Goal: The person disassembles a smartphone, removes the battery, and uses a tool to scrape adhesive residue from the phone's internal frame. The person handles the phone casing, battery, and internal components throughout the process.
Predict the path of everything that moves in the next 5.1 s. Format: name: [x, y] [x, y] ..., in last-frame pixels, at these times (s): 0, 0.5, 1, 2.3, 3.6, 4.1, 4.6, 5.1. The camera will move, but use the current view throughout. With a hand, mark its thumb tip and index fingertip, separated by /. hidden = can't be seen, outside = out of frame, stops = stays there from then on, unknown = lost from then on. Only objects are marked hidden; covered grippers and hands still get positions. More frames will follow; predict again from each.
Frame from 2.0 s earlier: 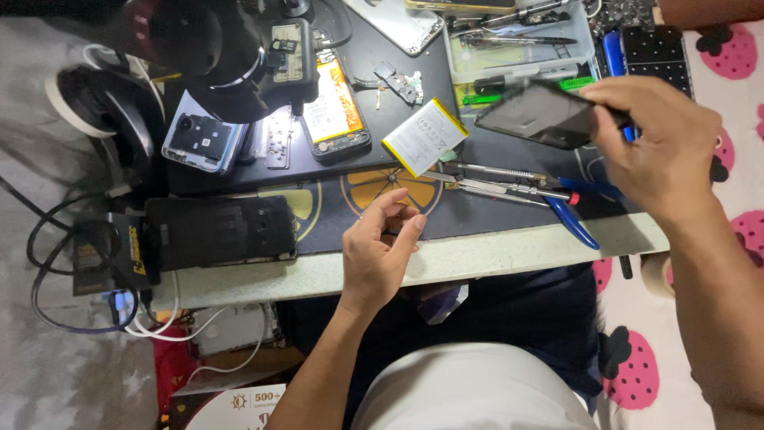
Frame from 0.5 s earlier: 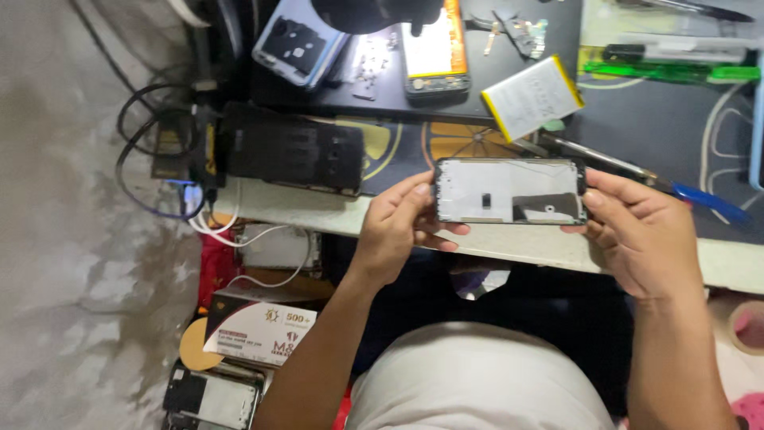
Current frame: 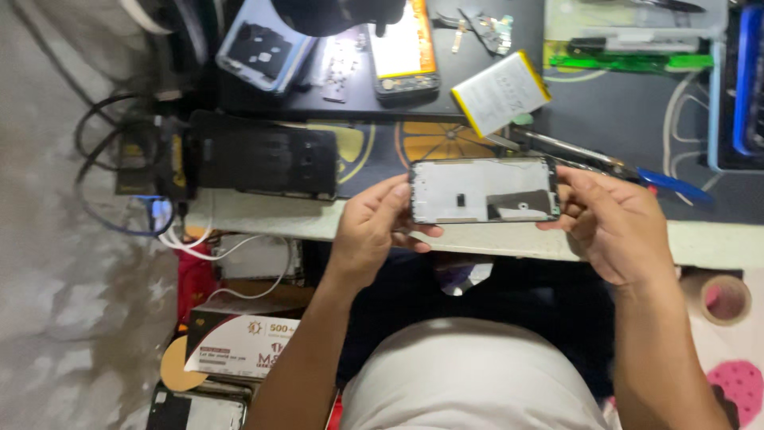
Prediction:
phone mid-frame with orange ribbon cable: [485, 191] [475, 186] [475, 185] [488, 206] [491, 213] [489, 225] [484, 220] [488, 224]
left hand: [401, 186]/[427, 175] [394, 189]/[407, 168] [394, 191]/[409, 175] [468, 209]/[468, 175] [496, 243]/[442, 139] [476, 229]/[435, 155] [445, 223]/[439, 206] [451, 231]/[441, 210]
right hand: [579, 175]/[550, 172] [579, 178]/[546, 169] [579, 177]/[549, 165] [518, 215]/[523, 165] [502, 224]/[489, 208] [508, 227]/[494, 204] [606, 158]/[603, 139] [607, 168]/[611, 161]

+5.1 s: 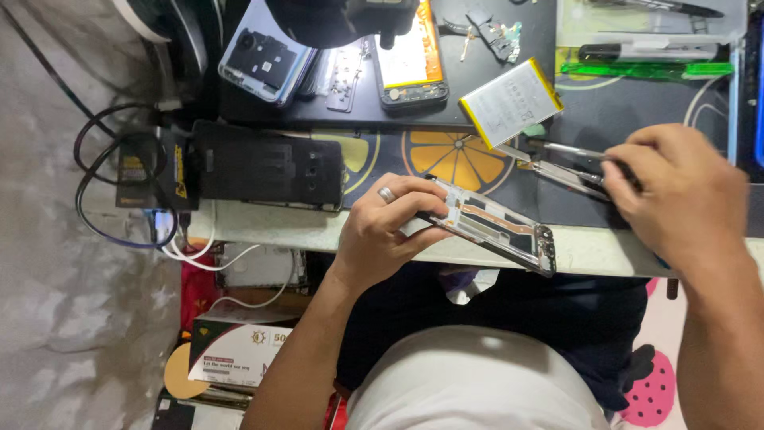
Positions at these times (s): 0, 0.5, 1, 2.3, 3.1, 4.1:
metal craft knife: [585, 153] [663, 217] [613, 249] [609, 247] [590, 226] [587, 219]
left hand: [449, 232]/[438, 211] [453, 230]/[443, 211] [470, 225]/[462, 209] [468, 231]/[463, 218] stops
right hand: [610, 165]/[615, 159] [653, 222]/[660, 218] [561, 241]/[580, 226] [557, 244]/[573, 233] [550, 231]/[562, 224] [543, 229]/[553, 217]

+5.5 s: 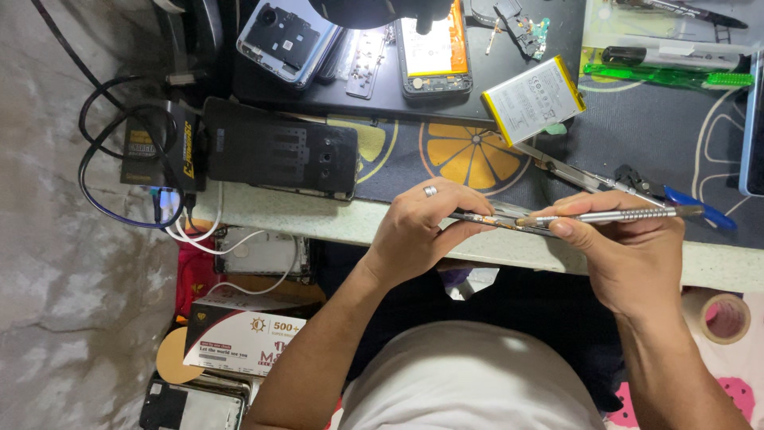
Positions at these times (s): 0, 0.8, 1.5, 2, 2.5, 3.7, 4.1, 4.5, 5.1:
phone mid-frame with orange ribbon cable: [513, 221] [513, 220] [513, 220] [503, 221] [479, 216] stops
metal craft knife: [603, 216] [598, 220] [597, 218] [638, 223] [531, 276] [545, 250] [538, 251] [532, 245] [540, 246]
left hand: [487, 227]/[483, 212] [488, 226]/[483, 211] [489, 227]/[484, 213] [459, 220]/[468, 213] [427, 210]/[434, 159] [484, 201]/[484, 183] [482, 200]/[480, 185] [487, 189]/[479, 185] [484, 188]/[479, 186]
right hand: [555, 223]/[561, 211] [549, 228]/[556, 216] [552, 223]/[558, 215] [615, 221]/[611, 213] [493, 280]/[508, 257] [528, 244]/[528, 222] [519, 242]/[526, 224] stops

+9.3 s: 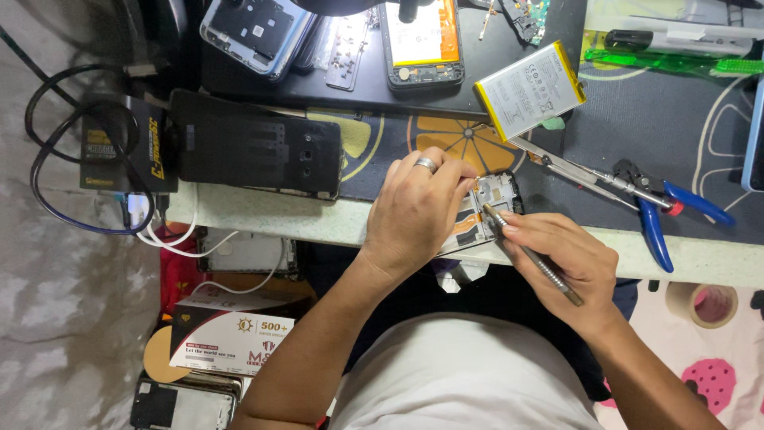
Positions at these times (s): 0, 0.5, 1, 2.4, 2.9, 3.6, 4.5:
metal craft knife: [529, 251] [524, 251] [530, 254] [533, 253] [539, 259] [721, 297] [685, 188]
small thin flex cable: hidden hidden hidden [477, 185] [477, 184] [456, 178] [481, 175]
left hand: [474, 186]/[470, 181] [473, 185]/[469, 180] [474, 186]/[471, 181] [473, 185]/[468, 178] [472, 181]/[468, 177] [468, 168]/[468, 161] [472, 169]/[473, 158]
right hand: [512, 241]/[511, 224] [507, 241]/[506, 224] [508, 243]/[507, 226] [506, 239]/[504, 224] [512, 241]/[509, 226] [615, 206]/[618, 195] [644, 150]/[640, 126]

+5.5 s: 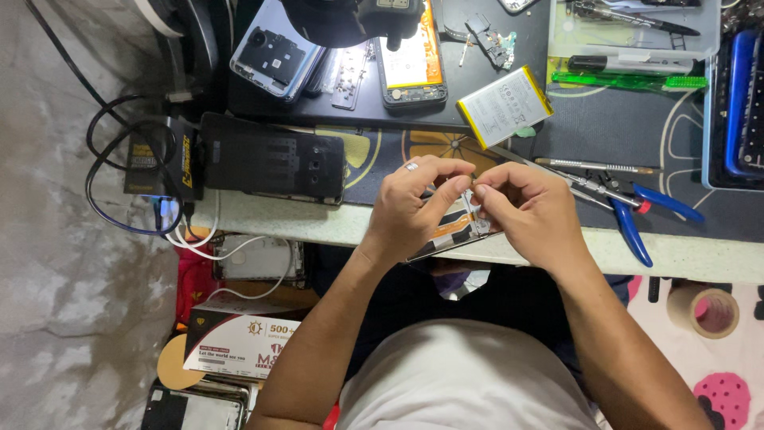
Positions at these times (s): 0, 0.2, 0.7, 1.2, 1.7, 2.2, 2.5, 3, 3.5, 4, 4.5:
phone mid-frame with orange ribbon cable: [457, 220] [457, 220] [457, 220] [457, 220] [457, 220] [457, 220] [457, 220] [454, 216] [443, 195] stops
small thin flex cable: [472, 183] [471, 188] [465, 192] [487, 158] [473, 23] [467, 11] stops
left hand: [466, 184]/[467, 169] [466, 188]/[465, 179] [462, 182]/[458, 180] [464, 180]/[458, 172] [453, 188]/[440, 186] [424, 182]/[417, 186] [437, 204]/[420, 194] [457, 259]/[453, 191] [442, 229]/[447, 174] [486, 285]/[483, 276] [626, 404]/[628, 392]
right hand: [480, 189]/[476, 190] [478, 191]/[475, 190] [475, 192]/[474, 190] [510, 152]/[505, 149] [489, 20]/[494, 25] outside [548, 135]/[544, 125] [536, 217]/[538, 208] [534, 217]/[537, 208] [527, 279]/[536, 266] [474, 317]/[476, 300]

